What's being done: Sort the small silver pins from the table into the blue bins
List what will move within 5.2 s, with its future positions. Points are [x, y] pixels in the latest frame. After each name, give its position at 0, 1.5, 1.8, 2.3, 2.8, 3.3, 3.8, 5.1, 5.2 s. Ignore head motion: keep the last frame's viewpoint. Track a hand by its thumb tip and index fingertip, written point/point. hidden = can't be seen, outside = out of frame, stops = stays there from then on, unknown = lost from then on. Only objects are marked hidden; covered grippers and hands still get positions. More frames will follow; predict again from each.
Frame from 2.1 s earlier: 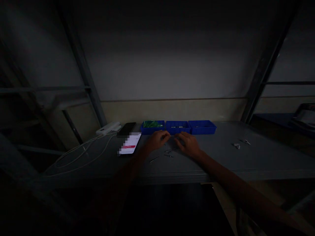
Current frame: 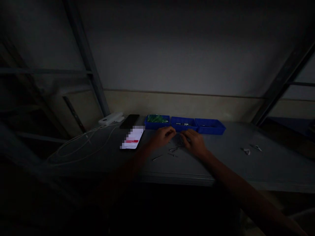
left hand: [175, 133]/[175, 135] [175, 132]/[174, 134] [175, 133]/[175, 132] [176, 134]/[175, 134] [174, 132]/[172, 138] [176, 134]/[175, 133] [175, 133]/[175, 132] [168, 138]/[168, 139] [170, 137]/[170, 137]
right hand: [181, 136]/[180, 136] [180, 136]/[180, 134] [182, 135]/[181, 135] [183, 135]/[182, 134] [181, 136]/[180, 134] [183, 134]/[183, 133] [182, 135]/[181, 133] [193, 129]/[194, 128] [186, 133]/[186, 131]

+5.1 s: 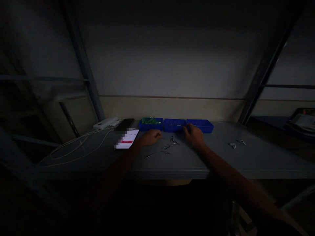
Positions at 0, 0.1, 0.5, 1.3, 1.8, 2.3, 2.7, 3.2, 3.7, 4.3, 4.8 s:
left hand: [162, 137]/[162, 138] [163, 135]/[163, 137] [167, 135]/[168, 136] [167, 136]/[165, 141] [167, 138]/[167, 141] [167, 137]/[167, 139] [167, 132]/[166, 132] [166, 132]/[166, 135] [166, 131]/[166, 134] [166, 131]/[167, 132] [166, 132]/[167, 130]
right hand: [184, 127]/[185, 127] [177, 131]/[178, 130] [173, 135]/[173, 135] [173, 136]/[172, 137] [173, 137]/[172, 137] [173, 136]/[172, 137] [173, 134]/[173, 135] [173, 135]/[172, 134] stops

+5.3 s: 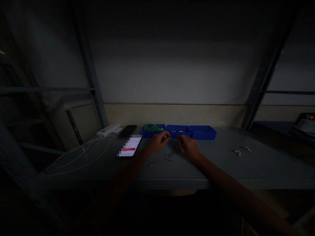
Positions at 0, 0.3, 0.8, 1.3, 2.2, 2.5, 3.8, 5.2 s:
left hand: [170, 139]/[170, 138] [169, 138]/[170, 139] [169, 138]/[170, 139] [170, 138]/[170, 139] [172, 146]/[175, 146] [172, 147]/[176, 146] [171, 136]/[171, 138] [173, 136]/[173, 137]
right hand: [178, 141]/[177, 140] [177, 141]/[177, 140] [177, 141]/[177, 139] [177, 140]/[177, 140] [203, 127]/[204, 127] [193, 130]/[196, 128] [178, 141]/[178, 138] [180, 138]/[179, 137]

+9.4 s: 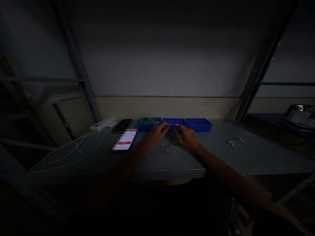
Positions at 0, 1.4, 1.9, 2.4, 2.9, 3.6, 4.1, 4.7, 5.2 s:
left hand: [169, 129]/[170, 129] [169, 139]/[169, 139] [170, 134]/[171, 136] [169, 131]/[170, 132] [169, 133]/[170, 134] [172, 133]/[172, 137] [170, 131]/[170, 135] stops
right hand: [175, 131]/[175, 129] [176, 132]/[177, 132] [174, 136]/[173, 135] stops

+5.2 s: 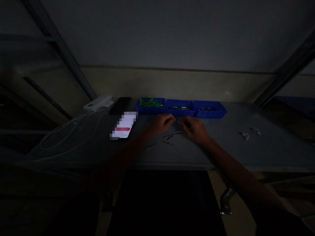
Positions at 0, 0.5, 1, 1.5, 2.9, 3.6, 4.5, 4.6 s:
small silver pin: [178, 121] [178, 118] [180, 119] [179, 118] [180, 119] [181, 121] [186, 116] [199, 108]
left hand: [174, 120]/[175, 123] [174, 119]/[174, 121] [176, 119]/[176, 121] [174, 117]/[174, 119] [177, 120]/[177, 120] [178, 121]/[177, 122] [178, 125]/[176, 125] [177, 129]/[176, 128]
right hand: [181, 124]/[180, 122] [181, 123]/[180, 120] [183, 122]/[181, 121] [182, 122]/[181, 121] [183, 122]/[182, 124] [183, 123]/[184, 127] [190, 116]/[189, 117] [200, 110]/[201, 110]

